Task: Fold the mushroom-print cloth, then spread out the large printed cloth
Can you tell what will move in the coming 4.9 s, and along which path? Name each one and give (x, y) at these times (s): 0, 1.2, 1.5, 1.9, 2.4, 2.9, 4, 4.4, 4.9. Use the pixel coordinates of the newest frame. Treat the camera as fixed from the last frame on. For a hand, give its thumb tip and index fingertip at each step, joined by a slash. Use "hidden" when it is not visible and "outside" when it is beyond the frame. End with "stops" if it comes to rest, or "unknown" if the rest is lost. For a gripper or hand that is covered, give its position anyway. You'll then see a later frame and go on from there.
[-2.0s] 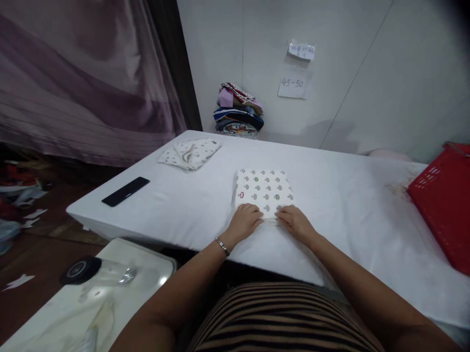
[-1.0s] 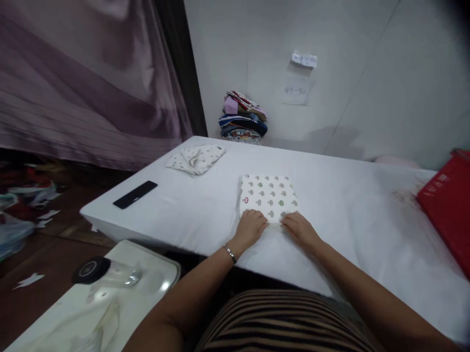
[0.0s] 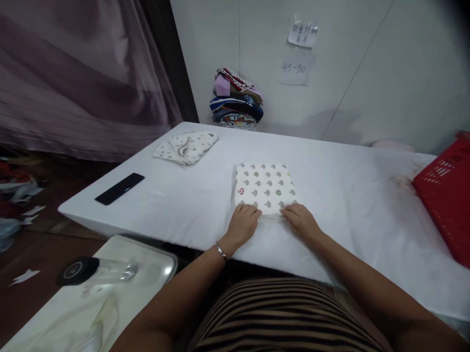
left hand: (255, 218)/(260, 215) (273, 217)/(273, 215) (280, 215)/(279, 215) (279, 217)/(279, 218) (278, 218)/(277, 218) (240, 219)/(240, 219) (238, 209)/(235, 201) (254, 202)/(249, 189) (252, 202)/(248, 189)
right hand: (287, 215)/(278, 213) (297, 216)/(289, 210) (299, 216)/(291, 211) (301, 217)/(293, 214) (300, 219)/(292, 216) (299, 222)/(292, 217) (283, 219)/(276, 215) (284, 221)/(276, 215) (271, 185)/(273, 176)

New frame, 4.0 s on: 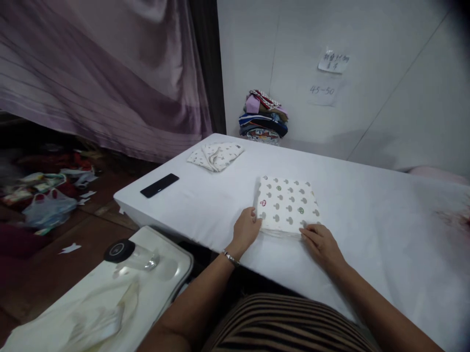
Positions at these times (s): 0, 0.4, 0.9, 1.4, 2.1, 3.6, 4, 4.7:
mushroom-print white cloth: (287, 204) (288, 205) (285, 206) (285, 205) (285, 205) (298, 209) (305, 210) (309, 206)
left hand: (260, 217)/(257, 210) (276, 213)/(272, 200) (274, 213)/(270, 200) (278, 193)/(271, 183) (277, 194)/(268, 185) (275, 198)/(261, 192) (284, 203)/(281, 201) (266, 194)/(266, 185)
right hand: (305, 236)/(298, 230) (306, 238)/(298, 230) (293, 199)/(296, 190) (294, 200)/(297, 191) (291, 188)/(297, 180) (320, 195)/(322, 195) (323, 194)/(328, 189) (289, 241)/(287, 216)

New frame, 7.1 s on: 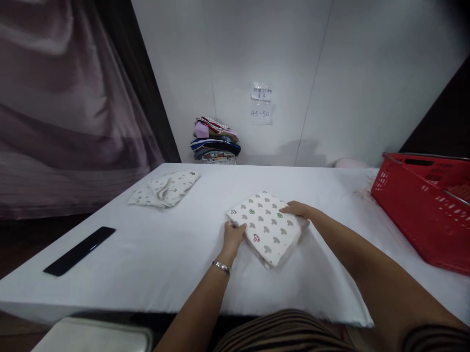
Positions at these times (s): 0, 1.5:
mushroom-print white cloth: (266, 225) (269, 215)
right hand: (281, 211)/(282, 210) (278, 240)/(284, 201)

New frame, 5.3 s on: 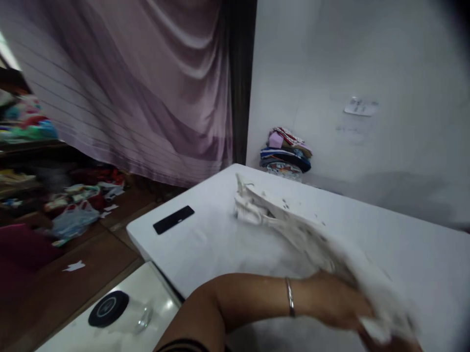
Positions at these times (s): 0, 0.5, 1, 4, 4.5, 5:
large white cloth with small prints: (316, 244) (333, 315) (334, 313) (386, 239) (405, 290) (430, 338)
left hand: (344, 308)/(348, 296) outside (280, 274)/(272, 253) (420, 160)/(397, 171) (341, 285)/(342, 286) (304, 278)/(300, 265)

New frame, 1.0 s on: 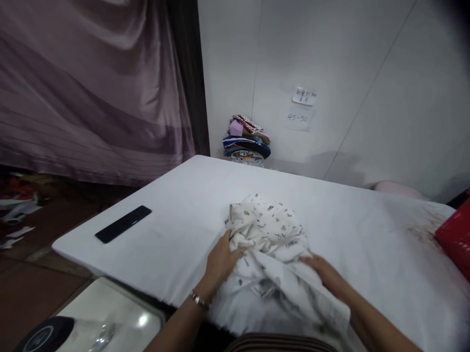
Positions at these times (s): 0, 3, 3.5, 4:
large white cloth with small prints: (272, 256) (313, 198) (308, 227) (309, 240)
left hand: (243, 246)/(236, 232) (323, 138)/(315, 148) (288, 240)/(290, 242) (256, 242)/(254, 233)

